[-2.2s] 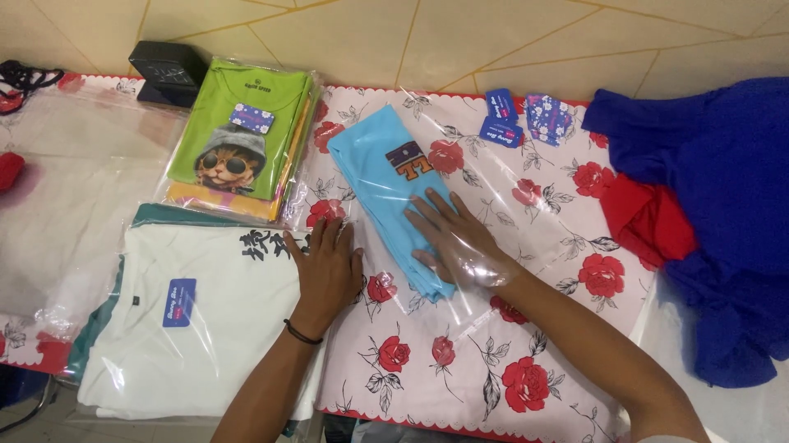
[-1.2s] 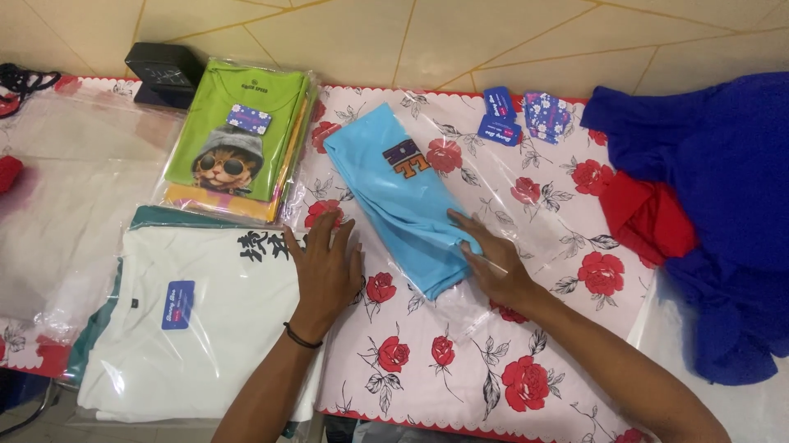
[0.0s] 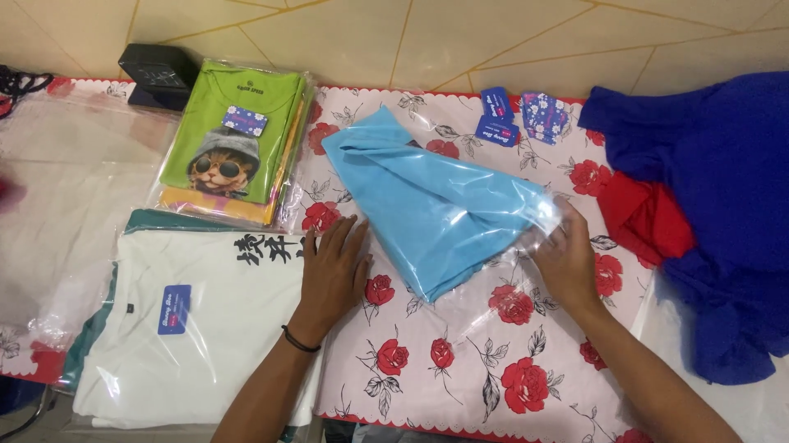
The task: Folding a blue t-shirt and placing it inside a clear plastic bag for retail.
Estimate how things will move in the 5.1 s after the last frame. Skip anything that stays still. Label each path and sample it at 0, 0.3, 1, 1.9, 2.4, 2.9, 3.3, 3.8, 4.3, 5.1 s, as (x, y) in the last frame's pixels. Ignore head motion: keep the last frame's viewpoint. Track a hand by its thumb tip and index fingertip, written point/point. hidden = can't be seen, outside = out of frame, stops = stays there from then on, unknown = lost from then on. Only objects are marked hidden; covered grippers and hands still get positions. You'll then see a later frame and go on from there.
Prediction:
light blue printed t-shirt: (422, 207) (423, 206) (423, 206) (423, 204) (423, 205) (422, 204) (421, 209) (417, 212) (419, 213) (415, 222)
clear plastic bag: (438, 214) (439, 213) (436, 216) (436, 213) (437, 214) (435, 214) (431, 218) (428, 220) (428, 221) (424, 229)
left hand: (367, 256)/(369, 225) (360, 254)/(356, 224) (353, 252)/(347, 225) (353, 251)/(348, 217) (352, 251)/(347, 220) (352, 253)/(348, 221) (346, 250)/(336, 219) (347, 252)/(346, 217) (330, 240)/(324, 218) (325, 250)/(325, 235)
right hand: (568, 210)/(558, 201) (536, 257)/(527, 243) (481, 261)/(468, 244) (435, 275)/(437, 254) (422, 282)/(399, 239) (376, 207)/(365, 180) (366, 225)/(366, 195) (369, 215)/(373, 175) (356, 227)/(360, 181) (364, 221)/(348, 206)

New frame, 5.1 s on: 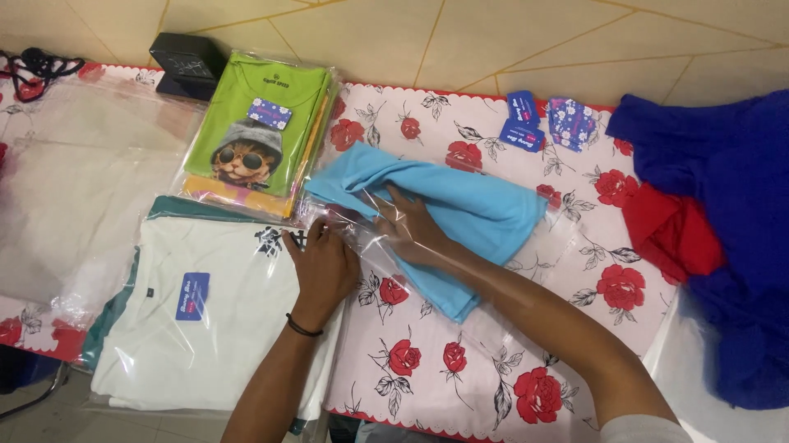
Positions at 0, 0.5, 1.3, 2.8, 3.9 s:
light blue printed t-shirt: (435, 221) (452, 226) (445, 238) (441, 229) (442, 221)
left hand: (345, 245)/(345, 230) (294, 190)/(297, 181) (355, 158)/(369, 145) (351, 236)/(358, 211) (352, 234)/(353, 206)
right hand: (385, 218)/(369, 202) (404, 235)/(380, 216) (400, 262)/(374, 247) (377, 195)/(385, 148) (420, 189)/(434, 149)

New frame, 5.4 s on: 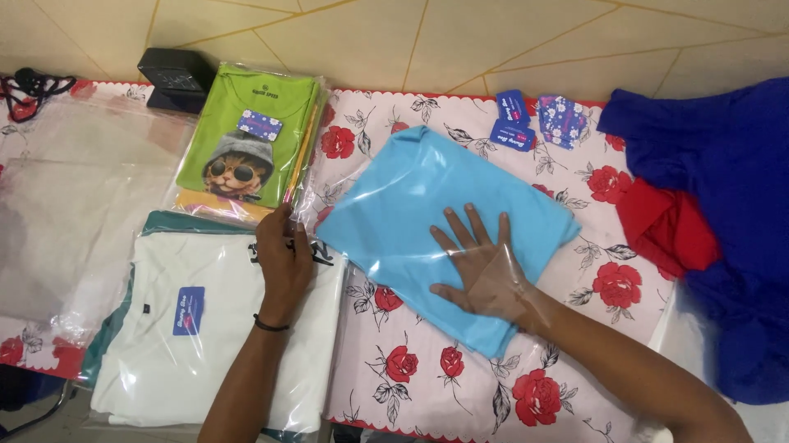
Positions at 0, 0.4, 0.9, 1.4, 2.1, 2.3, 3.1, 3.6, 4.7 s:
light blue printed t-shirt: (446, 236) (452, 241) (451, 245) (453, 239) (452, 238) (441, 229) (449, 219) (450, 214) (435, 209)
left hand: (298, 226)/(287, 206) (331, 231)/(314, 207) (332, 232)/(314, 206) (325, 231)/(312, 204) (349, 240)/(308, 202) (349, 242)/(305, 199) (401, 341)/(398, 335) (422, 378)/(429, 340) (426, 389)/(431, 348)
right hand: (430, 285)/(432, 227) (415, 279)/(419, 226) (383, 201)/(409, 156) (377, 181)/(400, 136) (410, 276)/(402, 221) (397, 269)/(390, 214) (400, 234)/(418, 191) (394, 223)/(418, 179) (377, 223)/(398, 177)

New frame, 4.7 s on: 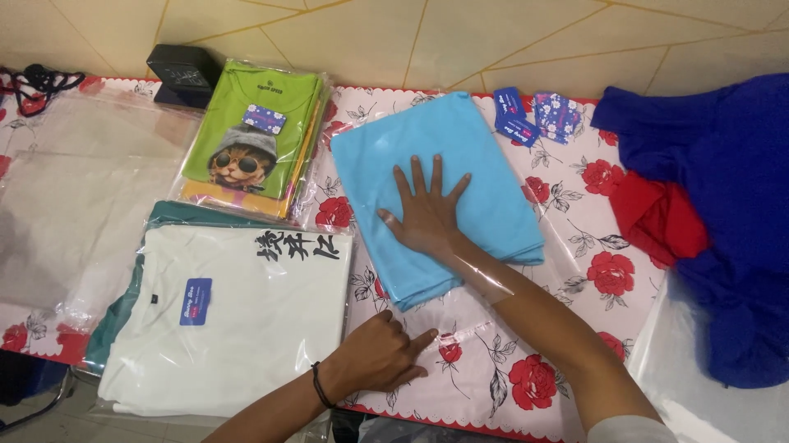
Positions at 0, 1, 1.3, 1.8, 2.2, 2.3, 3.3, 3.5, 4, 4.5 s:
light blue printed t-shirt: (435, 197) (427, 200) (428, 202) (428, 201) (430, 199) (432, 200) (445, 207) (449, 205) stops
clear plastic bag: (444, 214) (437, 220) (436, 221) (436, 220) (440, 220) (441, 221) (455, 227) (461, 221) (467, 218) (467, 214)
left hand: (426, 371)/(430, 332) (433, 385)/(438, 347) (434, 384)/(439, 348) (431, 384)/(443, 347) (432, 393)/(446, 350) (435, 397)/(453, 360) (347, 184)/(322, 174) (344, 192)/(321, 181) (335, 185)/(330, 167) (320, 187)/(323, 169)
right hand: (379, 209)/(399, 166) (401, 137)/(436, 109) (399, 132)/(436, 107) (396, 133)/(435, 99) (386, 246)/(403, 196) (402, 271)/(409, 219) (525, 277)/(538, 229) (546, 280)/(543, 222) (519, 307)/(503, 294) (505, 302)/(497, 294)

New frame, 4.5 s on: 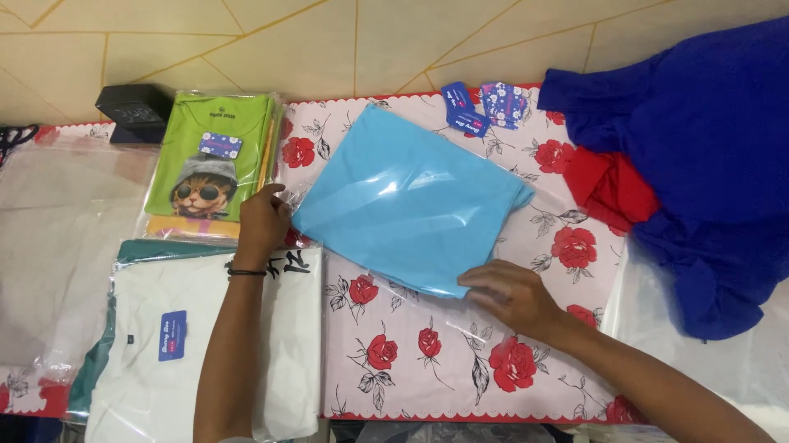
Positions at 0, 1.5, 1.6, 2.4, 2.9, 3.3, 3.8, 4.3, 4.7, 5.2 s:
light blue printed t-shirt: (412, 203) (422, 212) (423, 209) (442, 239) (443, 235) (427, 224) (420, 225) (394, 219) stops
clear plastic bag: (427, 214) (438, 215) (437, 209) (452, 240) (451, 238) (437, 228) (431, 231) (409, 230) (410, 230) (403, 227)
blue brand card: (467, 122) (467, 122) (467, 122) (467, 122) (467, 122) (467, 122) (467, 122) (467, 122) (474, 122) (588, 192)
left hand: (284, 207)/(284, 189) (311, 228)/(315, 219) (303, 223)/(314, 214) (345, 177)/(323, 146) (381, 227)/(363, 192) (316, 185)/(303, 176) (335, 196)/(313, 202) (317, 202)/(294, 208) (316, 203)/(293, 209) (320, 200)/(297, 169)
right hand: (469, 295)/(460, 288) (485, 296)/(477, 284) (522, 269)/(512, 257) (559, 151)/(565, 118) (489, 249)/(486, 214) (472, 236)/(472, 200) (487, 238)/(488, 208) (480, 128)/(487, 115) (480, 129)/(480, 120) (604, 183)/(590, 164)

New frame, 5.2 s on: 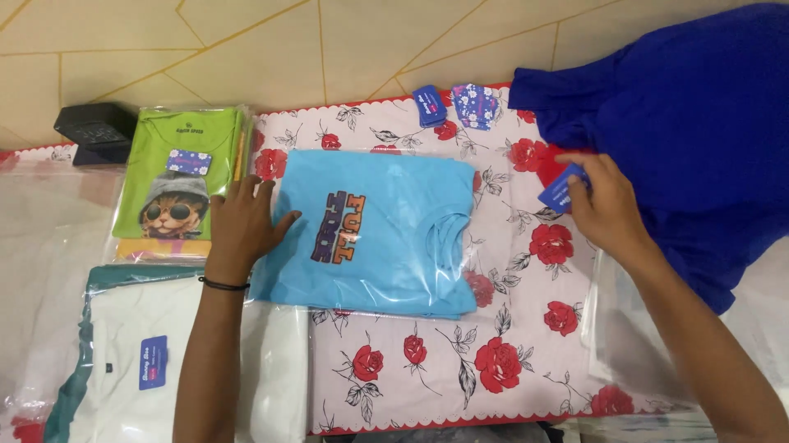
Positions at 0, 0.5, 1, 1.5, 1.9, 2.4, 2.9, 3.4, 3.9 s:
blue brand card: (561, 188) (529, 230) (495, 225) (480, 249) (432, 229) (430, 214) (424, 218) (424, 218) (395, 217)
left hand: (295, 213)/(270, 184) (397, 241)/(404, 227) (388, 221)/(390, 220) (386, 221)/(389, 220) (379, 220)/(384, 218) (309, 201)/(299, 181) (312, 209)/(298, 185) stops
right hand: (575, 179)/(560, 161) (534, 223)/(531, 209) (507, 234)/(504, 207) (494, 250)/(482, 229) (449, 230)/(434, 207) (452, 254)/(437, 222) (468, 259)/(446, 232) (439, 265)/(415, 228) (412, 265)/(388, 228)

